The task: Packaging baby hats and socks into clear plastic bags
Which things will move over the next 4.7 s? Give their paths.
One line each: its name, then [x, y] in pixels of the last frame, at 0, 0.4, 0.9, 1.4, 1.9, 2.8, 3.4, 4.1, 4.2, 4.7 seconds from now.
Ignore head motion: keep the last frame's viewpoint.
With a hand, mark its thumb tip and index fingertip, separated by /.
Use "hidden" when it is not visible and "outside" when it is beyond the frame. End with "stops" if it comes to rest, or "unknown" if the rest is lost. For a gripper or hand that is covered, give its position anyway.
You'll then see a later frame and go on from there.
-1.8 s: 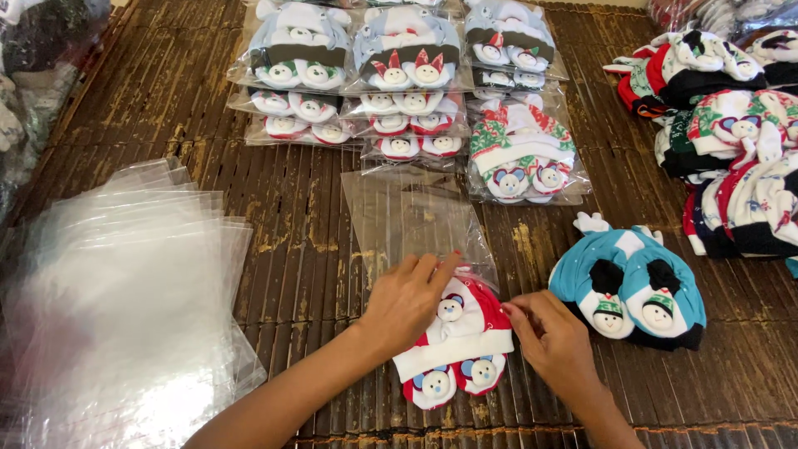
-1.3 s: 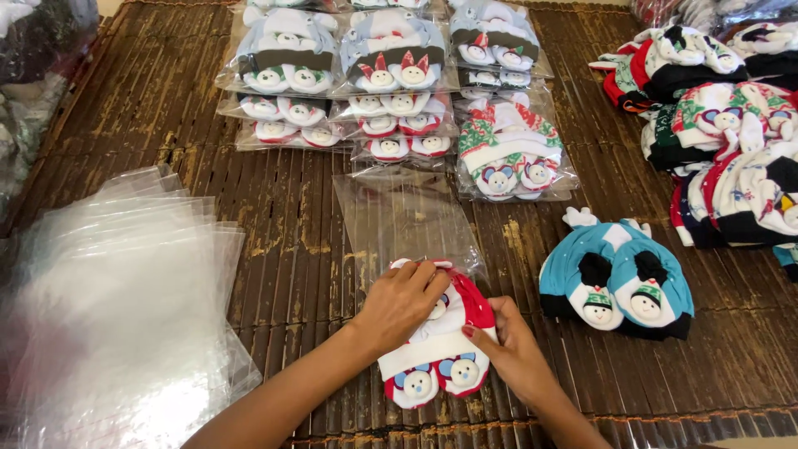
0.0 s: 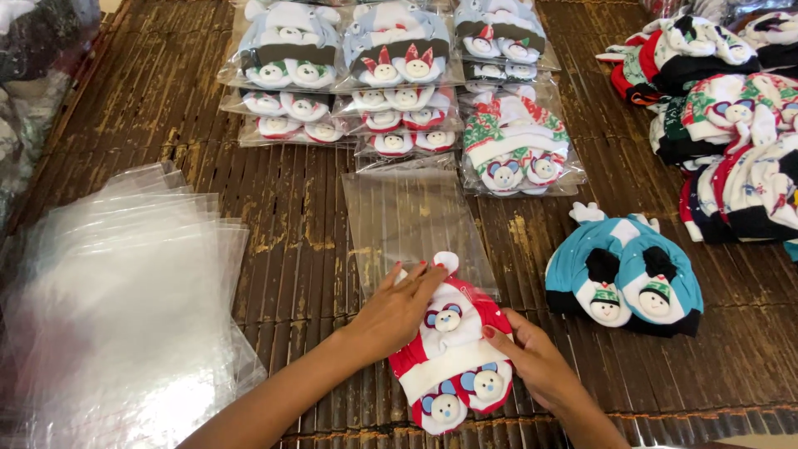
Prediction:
red and white baby hat with matching socks: [449, 347] [453, 313] [452, 295] [442, 284] [424, 272] [430, 258] [424, 253] [408, 226] stops
clear plastic bag: [415, 232] [411, 232] [402, 232] [401, 227] [393, 236] [416, 243] [414, 245] [408, 241] [407, 240] [409, 248]
left hand: [417, 307]/[440, 268] [429, 319]/[444, 258] [439, 302]/[451, 252] [443, 295]/[462, 261] [433, 307]/[460, 255] [450, 328]/[479, 281] [442, 316]/[474, 278] [440, 313]/[466, 280] [438, 315]/[463, 282] [344, 261]/[348, 254]
right hand: [488, 335]/[477, 322] [491, 304]/[489, 286] [482, 329]/[485, 293] [479, 301]/[470, 285] [464, 289]/[455, 273] [473, 299]/[463, 270] [431, 342]/[430, 312] [391, 255]/[392, 223] [389, 262]/[394, 226] [470, 337]/[458, 339]

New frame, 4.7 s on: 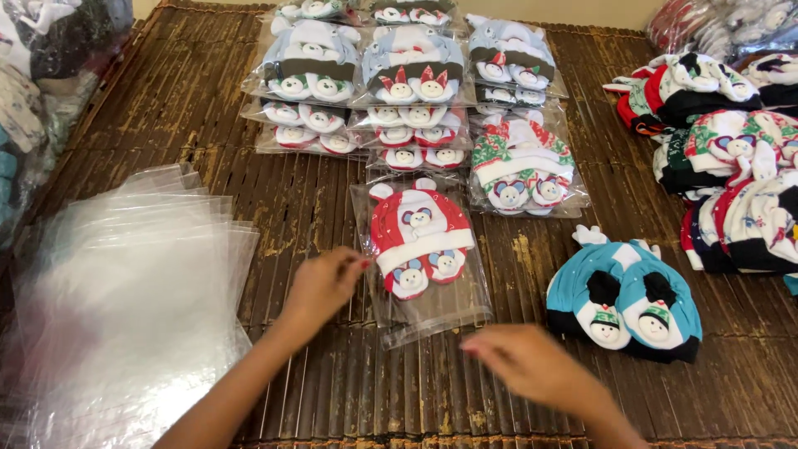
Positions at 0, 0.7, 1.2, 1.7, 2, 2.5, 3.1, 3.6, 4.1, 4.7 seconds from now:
red and white baby hat with matching socks: [420, 237] [423, 237] [423, 239] [425, 236] [424, 237] [416, 238] [521, 217] [543, 145] [538, 132] [526, 129]
clear plastic bag: [420, 258] [424, 260] [426, 260] [425, 240] [424, 238] [416, 240] [522, 217] [543, 145] [539, 132] [526, 129]
left hand: [357, 267]/[360, 260] [363, 289]/[362, 287] [368, 299]/[367, 297] [353, 279]/[359, 284] [366, 287]/[366, 280] [367, 267]/[359, 252] [459, 260]/[468, 254] [501, 168]/[506, 158] [490, 208]/[545, 190] [522, 198]/[549, 186]
right hand: [476, 349]/[465, 351] [493, 275]/[486, 278] [484, 276]/[482, 284] [493, 280]/[484, 278] [491, 276]/[483, 272] [462, 255]/[470, 240] [580, 252]/[578, 233] [585, 161]/[584, 150] [574, 172]/[583, 150] [557, 190]/[560, 140]

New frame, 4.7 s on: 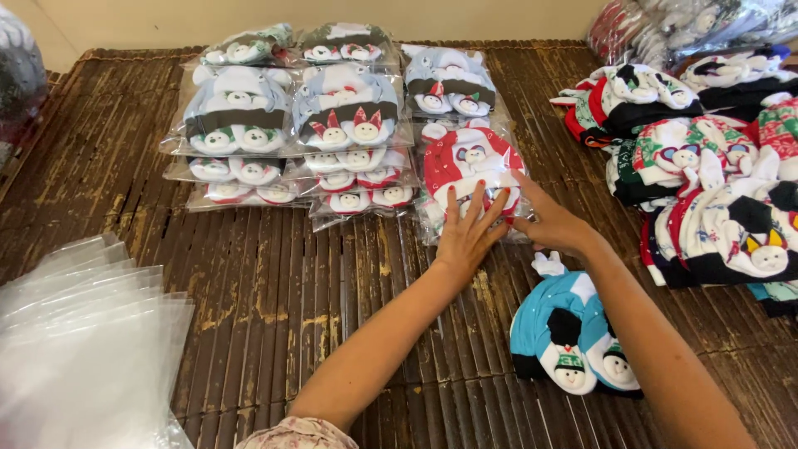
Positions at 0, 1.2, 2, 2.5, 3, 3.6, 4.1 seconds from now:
red and white baby hat with matching socks: [473, 170] [470, 151] stops
clear plastic bag: [473, 170] [470, 151] stops
turquoise baby hat with white ears: [583, 322] [583, 322] [598, 320] [601, 299] [387, 325] [397, 339] [407, 321]
turquoise snowman baby sock: [566, 350] [566, 350] [587, 338] [471, 355] [360, 371] [360, 385] [378, 358]
turquoise snowman baby sock: [612, 349] [612, 349] [635, 320] [517, 341] [399, 363] [409, 376] [425, 340]
left hand: [480, 236]/[506, 221] [445, 243]/[493, 221] [384, 361]/[399, 332] [374, 350]/[387, 328] [355, 314]/[362, 301] [368, 345]/[366, 298] [350, 328]/[362, 302]
right hand: [513, 226]/[512, 173] [558, 245]/[547, 210] [578, 341]/[595, 310] [634, 320]/[632, 298] [382, 408]/[373, 349] [412, 328]/[419, 295] [429, 291]/[433, 279]

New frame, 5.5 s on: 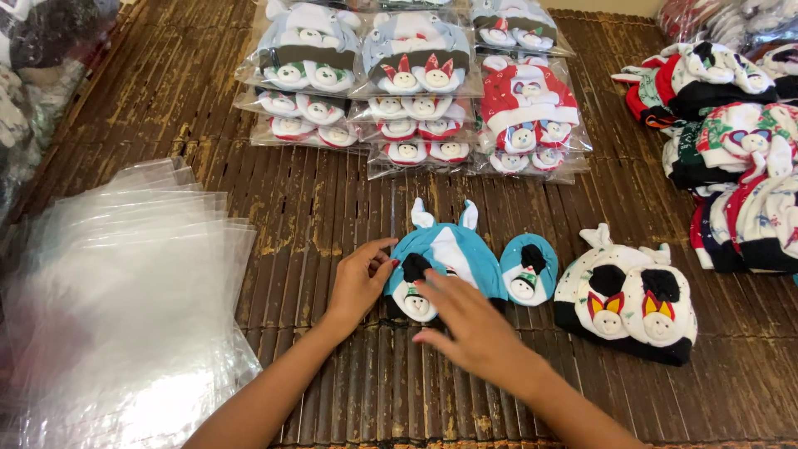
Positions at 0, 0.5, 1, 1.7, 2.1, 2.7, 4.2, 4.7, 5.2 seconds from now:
turquoise snowman baby sock: [415, 287] [476, 243] [448, 255] [459, 277] [428, 304] [419, 311] stops
left hand: [393, 266]/[395, 242] [425, 301]/[427, 289] [422, 296]/[424, 287] [417, 283]/[419, 273] [416, 279]/[424, 263] [412, 280]/[418, 265] [413, 285]/[433, 276] [416, 290]/[429, 283] [414, 296]/[432, 278]
right hand: [419, 336]/[416, 282] [492, 259]/[487, 236] [458, 276]/[447, 252] [456, 294]/[465, 256] [434, 321]/[428, 291] [437, 334]/[444, 294] [438, 305]/[439, 303] [435, 314]/[436, 321] [436, 304]/[425, 298]

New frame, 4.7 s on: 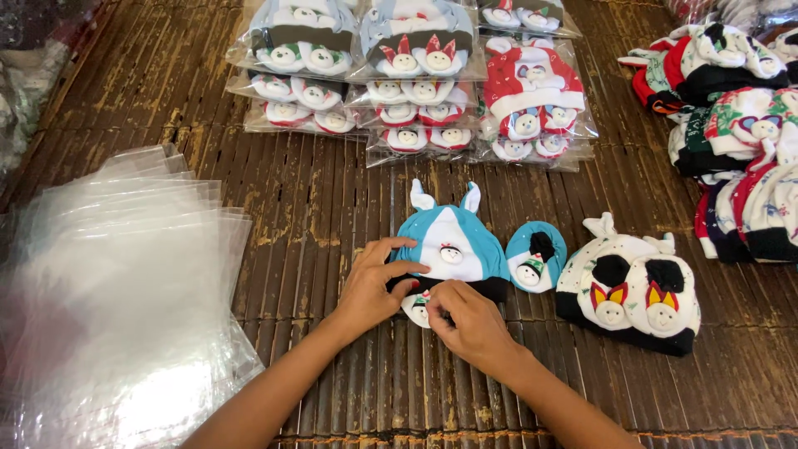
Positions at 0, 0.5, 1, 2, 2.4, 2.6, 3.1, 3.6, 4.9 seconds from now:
turquoise snowman baby sock: [419, 307] [422, 306] [438, 310] [438, 310] [438, 310] [438, 310] [438, 310] [438, 310] [424, 303]
turquoise snowman baby sock: [535, 257] [535, 257] [534, 245] [468, 293] [473, 298] [473, 306] [477, 307] [473, 308] hidden
left hand: [414, 280]/[427, 273] [412, 286]/[430, 268] [402, 282]/[423, 273] [458, 261]/[461, 256] [468, 278]/[470, 274] [461, 282]/[466, 276] [462, 290]/[467, 282] [455, 287]/[462, 285] [405, 286]/[419, 265]
right hand: [433, 304]/[434, 311] [434, 294]/[423, 288] [526, 278]/[518, 240] [470, 328]/[451, 302] [479, 312]/[477, 286] [474, 331]/[478, 292] [478, 307]/[491, 292] [482, 312]/[485, 304] [424, 308]/[436, 288]

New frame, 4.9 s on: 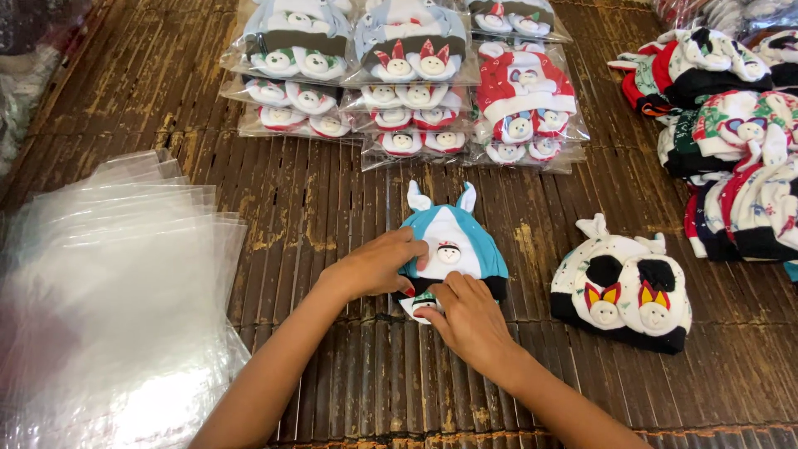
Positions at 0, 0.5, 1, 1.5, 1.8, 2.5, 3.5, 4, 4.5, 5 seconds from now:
left hand: [401, 289]/[415, 268] [399, 296]/[408, 256] [388, 292]/[404, 252] [407, 277]/[406, 239] [408, 273]/[409, 232] [433, 239]/[421, 213] [410, 229]/[421, 196] [429, 292]/[425, 280] [418, 291]/[417, 285] [419, 285]/[422, 275]
right hand: [421, 311]/[432, 291] [417, 319]/[426, 305] [445, 276]/[444, 277] [477, 258]/[479, 248] [483, 250]/[474, 240] [463, 199]/[474, 203] [444, 257]/[431, 239] [448, 260]/[446, 249] [449, 256]/[445, 246] [450, 276]/[442, 245]

